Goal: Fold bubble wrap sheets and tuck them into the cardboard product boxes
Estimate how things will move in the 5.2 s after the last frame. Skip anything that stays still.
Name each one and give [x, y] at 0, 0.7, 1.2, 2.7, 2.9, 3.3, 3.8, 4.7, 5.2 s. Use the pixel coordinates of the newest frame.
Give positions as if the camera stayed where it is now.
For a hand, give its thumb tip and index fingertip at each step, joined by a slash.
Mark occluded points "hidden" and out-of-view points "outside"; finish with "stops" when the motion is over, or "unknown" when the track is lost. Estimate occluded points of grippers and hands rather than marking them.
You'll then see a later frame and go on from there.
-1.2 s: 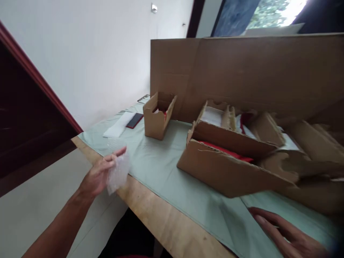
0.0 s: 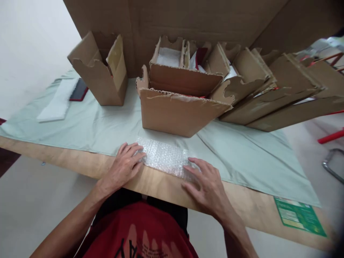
small bubble wrap sheet: [164, 158] [164, 163] [161, 185] [166, 166] [168, 171] [169, 167] [167, 167] [161, 164] [157, 169]
left hand: [139, 159]/[145, 156] [143, 168]/[147, 158] [134, 153]/[136, 152] [140, 194]/[150, 166] [129, 176]/[139, 165] [135, 158]/[137, 150] [131, 155]/[131, 157] [132, 134]/[135, 124] [146, 165]/[153, 151]
right hand: [186, 177]/[183, 168] [189, 172]/[184, 173] [196, 168]/[199, 148] [201, 192]/[189, 187] [210, 188]/[202, 185] [200, 178]/[204, 163] [197, 167]/[197, 169] [178, 190]/[175, 168] [177, 206]/[168, 195]

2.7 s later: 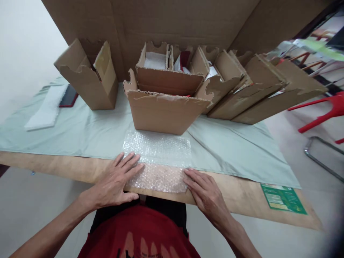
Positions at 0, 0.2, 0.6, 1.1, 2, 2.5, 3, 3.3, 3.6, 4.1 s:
small bubble wrap sheet: [157, 162] [159, 164] [161, 164] [158, 166] [152, 165] [150, 173] [139, 152] [136, 153] [135, 151] [131, 158]
left hand: [136, 194]/[144, 165] [123, 176]/[133, 164] [129, 158]/[131, 151] [124, 156]/[125, 158] [124, 135]/[126, 125] [138, 164]/[145, 149] [131, 162]/[135, 149] [135, 173]/[134, 162] [130, 174]/[135, 170] [122, 167]/[126, 165]
right hand: [194, 185]/[182, 182] [200, 179]/[194, 178] [192, 172]/[195, 158] [188, 162]/[189, 164] [173, 186]/[168, 165] [170, 200]/[163, 191] [155, 166]/[151, 147] [155, 164]/[146, 165] [151, 165]/[142, 164] [142, 174]/[136, 169]

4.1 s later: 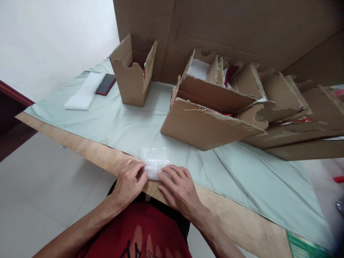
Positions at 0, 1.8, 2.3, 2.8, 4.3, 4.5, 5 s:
cardboard box with red packets: [211, 117] [212, 116] [211, 112] [214, 110] [171, 117] [210, 139] [144, 110]
small bubble wrap sheet: [154, 163] [192, 105] [185, 113] hidden [138, 120] stops
left hand: [144, 169]/[148, 168] [177, 123]/[188, 125] [177, 124]/[186, 126] [179, 123]/[189, 125] [146, 144]/[138, 129] [169, 160]/[162, 142] [148, 154]/[128, 133]
right hand: [163, 182]/[157, 175] [192, 105]/[189, 108] [182, 110]/[182, 114] unknown

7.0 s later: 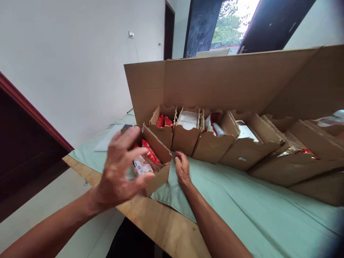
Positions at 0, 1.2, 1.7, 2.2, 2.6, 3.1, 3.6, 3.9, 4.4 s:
cardboard box with red and white packets: [149, 160] [194, 157] [202, 155] [194, 157] stops
large bubble wrap sheet: [107, 139] [107, 139] [109, 138] [125, 162] [155, 199] [159, 194] [175, 207] [178, 211] [175, 197]
left hand: [149, 165]/[147, 150] [164, 157]/[164, 150] [111, 142]/[108, 140] [123, 167]/[119, 170] [154, 200]/[148, 203] [145, 198]/[148, 203] [163, 203]/[168, 194] [158, 188]/[159, 192] [159, 179]/[161, 181]
right hand: [174, 154]/[174, 152] [223, 169]/[214, 170] [216, 180]/[216, 179] [240, 178]/[237, 177] [168, 212]/[171, 193] [205, 229]/[188, 221] [202, 228]/[218, 239] [225, 226]/[221, 229] [217, 223]/[220, 198]

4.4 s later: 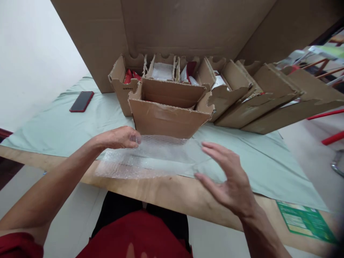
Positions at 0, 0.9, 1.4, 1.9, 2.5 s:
large bubble wrap sheet: [153, 158] [158, 168] stops
left hand: [135, 145]/[138, 147] [144, 131]/[144, 117] [128, 112]/[115, 99] [129, 107]/[129, 97] [145, 128]/[144, 117]
right hand: [192, 169]/[195, 147] [187, 133]/[188, 128] [195, 133]/[197, 125] [190, 133]/[190, 129] [187, 130]/[186, 122]

